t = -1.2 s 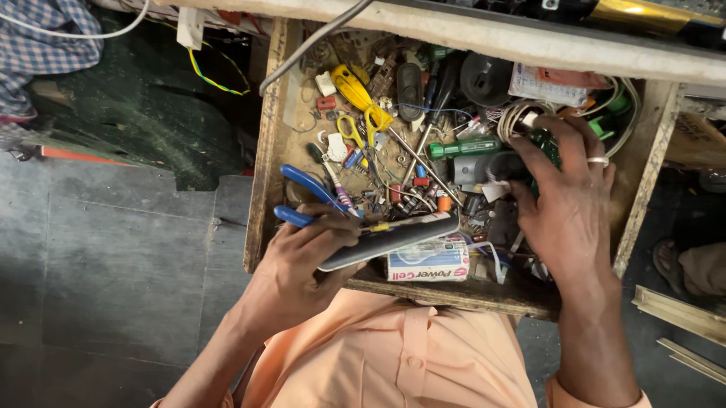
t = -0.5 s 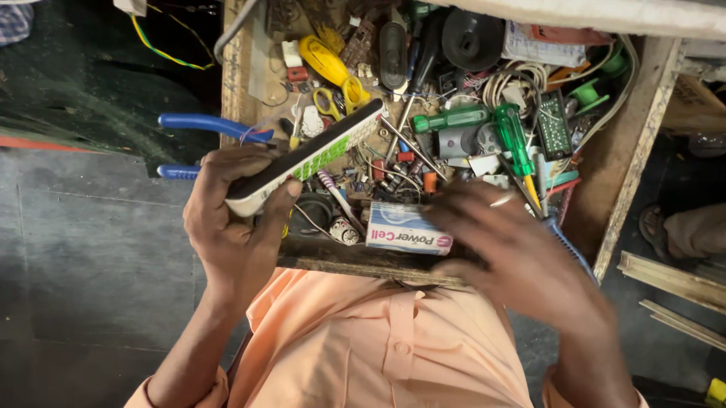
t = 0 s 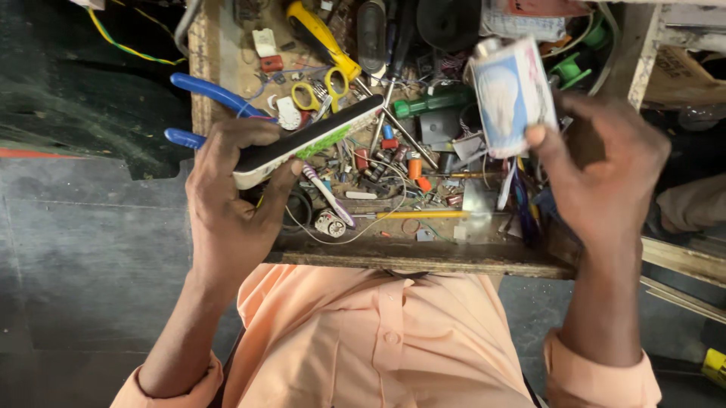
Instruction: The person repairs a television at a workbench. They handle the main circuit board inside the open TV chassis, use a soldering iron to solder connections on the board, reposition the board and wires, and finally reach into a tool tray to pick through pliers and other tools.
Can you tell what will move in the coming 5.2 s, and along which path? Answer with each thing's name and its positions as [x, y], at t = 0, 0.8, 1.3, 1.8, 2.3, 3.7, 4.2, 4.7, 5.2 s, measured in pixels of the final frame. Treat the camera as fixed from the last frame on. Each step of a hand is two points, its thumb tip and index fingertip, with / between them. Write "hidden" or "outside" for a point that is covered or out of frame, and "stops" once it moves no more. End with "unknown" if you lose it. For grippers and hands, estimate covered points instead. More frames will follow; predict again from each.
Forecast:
white remote control with green buttons: [309, 141] [319, 144] [318, 143] [320, 144] [317, 139] [321, 140] [333, 147] [337, 152] [337, 152]
blue-handled pliers: [221, 108] [222, 109] [218, 107] [222, 108] [230, 111] [220, 109] [224, 128] [240, 129] [252, 157]
PowerCell box: [513, 96] [468, 79] [429, 56] stops
green screwdriver with yellow shaft: hidden hidden hidden [477, 133] [417, 101] stops
blue toothbrush: hidden [532, 203] [532, 203] [489, 212] [446, 222] [413, 210] stops
tool with dark blue handle: hidden hidden hidden hidden [391, 157] [347, 192] stops
thin grey rod: hidden hidden hidden [528, 179] [528, 179] [542, 114] [535, 100] [530, 167] [534, 178]
left hand: [295, 161]/[269, 145] [298, 173]/[284, 145] [295, 174]/[281, 150] [297, 173]/[280, 148] [296, 167]/[273, 147] [299, 176]/[283, 147] [311, 204]/[287, 144] [285, 208]/[269, 158] [283, 191]/[285, 153]
right hand: [533, 131]/[563, 106] [480, 143]/[476, 59] [526, 149]/[550, 56] [476, 245]/[468, 168] [346, 201]/[368, 128] [544, 149]/[544, 105] [540, 162]/[529, 135] [518, 248]/[498, 227] [490, 260]/[460, 228]

